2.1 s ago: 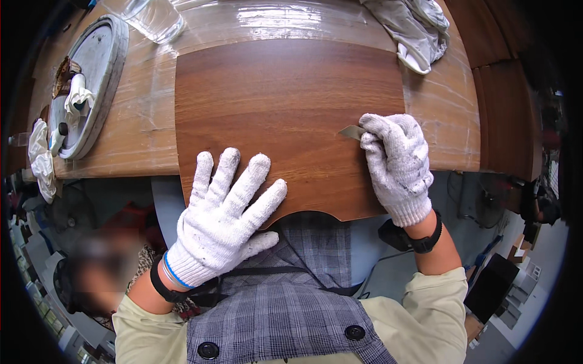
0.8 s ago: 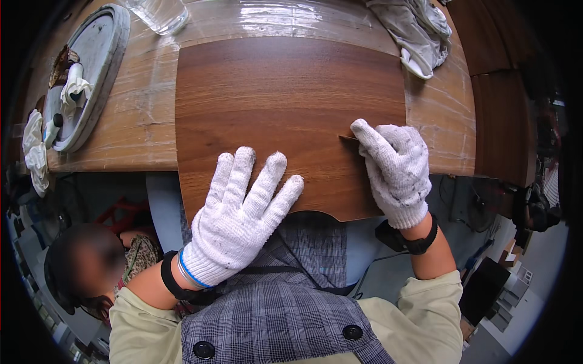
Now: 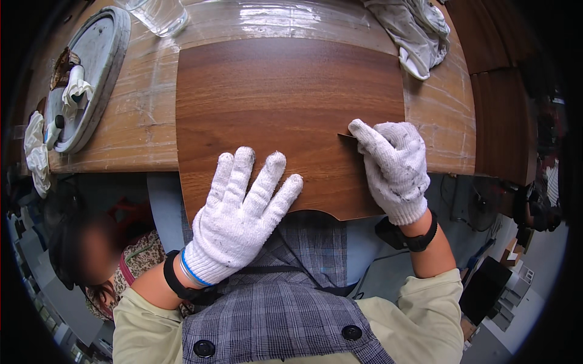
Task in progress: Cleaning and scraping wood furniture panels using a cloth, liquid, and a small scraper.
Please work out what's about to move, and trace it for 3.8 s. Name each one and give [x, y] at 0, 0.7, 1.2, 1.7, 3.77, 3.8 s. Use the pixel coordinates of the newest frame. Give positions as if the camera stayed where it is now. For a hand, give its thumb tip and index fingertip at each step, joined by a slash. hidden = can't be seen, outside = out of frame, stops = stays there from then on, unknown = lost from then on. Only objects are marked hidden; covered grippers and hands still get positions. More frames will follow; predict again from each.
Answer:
small metal scraper blade: [347, 136] [346, 137] [344, 141] [336, 175] [378, 177] [379, 187]
right hand: [372, 152]/[354, 125] [372, 151]/[353, 124] [368, 157]/[349, 132] [358, 181]/[341, 160] [392, 188]/[383, 167] [392, 197]/[384, 178]

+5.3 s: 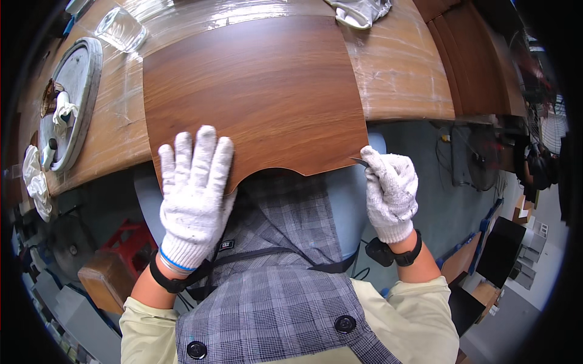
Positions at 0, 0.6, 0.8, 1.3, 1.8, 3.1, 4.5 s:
small metal scraper blade: [361, 162] [321, 162] [313, 166] [316, 169] [315, 169] [315, 168] hidden
left hand: [221, 192]/[232, 142] [216, 199]/[223, 159] [197, 183]/[212, 151] [196, 183]/[211, 151] unknown
right hand: [373, 175]/[363, 150] [346, 164]/[320, 149] [343, 161]/[314, 152] [342, 163]/[315, 158] [341, 163]/[315, 158] [343, 160]/[315, 156] [328, 100]/[309, 70]

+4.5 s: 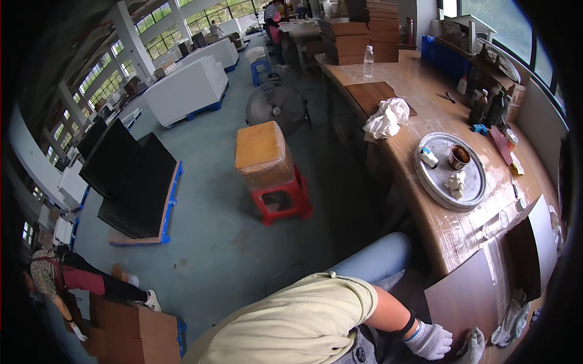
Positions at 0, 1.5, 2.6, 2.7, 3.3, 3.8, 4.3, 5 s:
small metal scraper blade: hidden [470, 329] [447, 284] [447, 284] [444, 284] [439, 287] [435, 308] [488, 359]
left hand: [431, 358]/[436, 353] [414, 328]/[439, 316] [421, 300]/[414, 307] [421, 300]/[415, 307] [420, 300]/[415, 307] [424, 273]/[414, 287] [428, 297]/[422, 300] [428, 294]/[419, 298]
right hand: [456, 348]/[468, 332] [470, 334]/[467, 330] [446, 302]/[454, 279] [447, 303]/[455, 279] [446, 304]/[454, 279] [435, 309]/[443, 285] [436, 315]/[435, 310] [483, 363]/[484, 359]

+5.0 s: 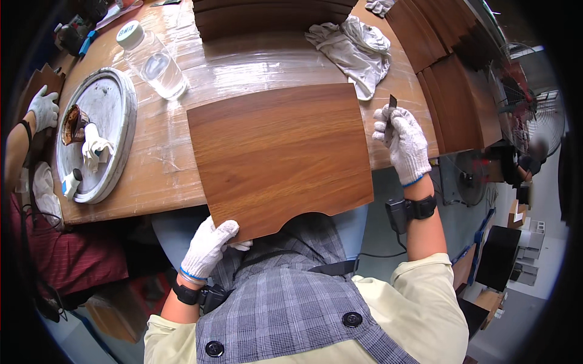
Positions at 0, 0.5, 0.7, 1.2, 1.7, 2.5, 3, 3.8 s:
small metal scraper blade: [393, 104] [355, 147] [344, 163] [288, 229] [324, 190] [319, 190] stops
left hand: [234, 220]/[241, 214] [231, 217]/[240, 212] [230, 219]/[239, 212] [261, 247]/[241, 211] [239, 233]/[238, 209] [237, 231]/[254, 209] [238, 231]/[255, 209] unknown
right hand: [395, 113]/[387, 110] [365, 153]/[362, 144] [352, 173]/[348, 166] [304, 237]/[294, 223] [333, 205]/[324, 190] [343, 198]/[320, 180] stops

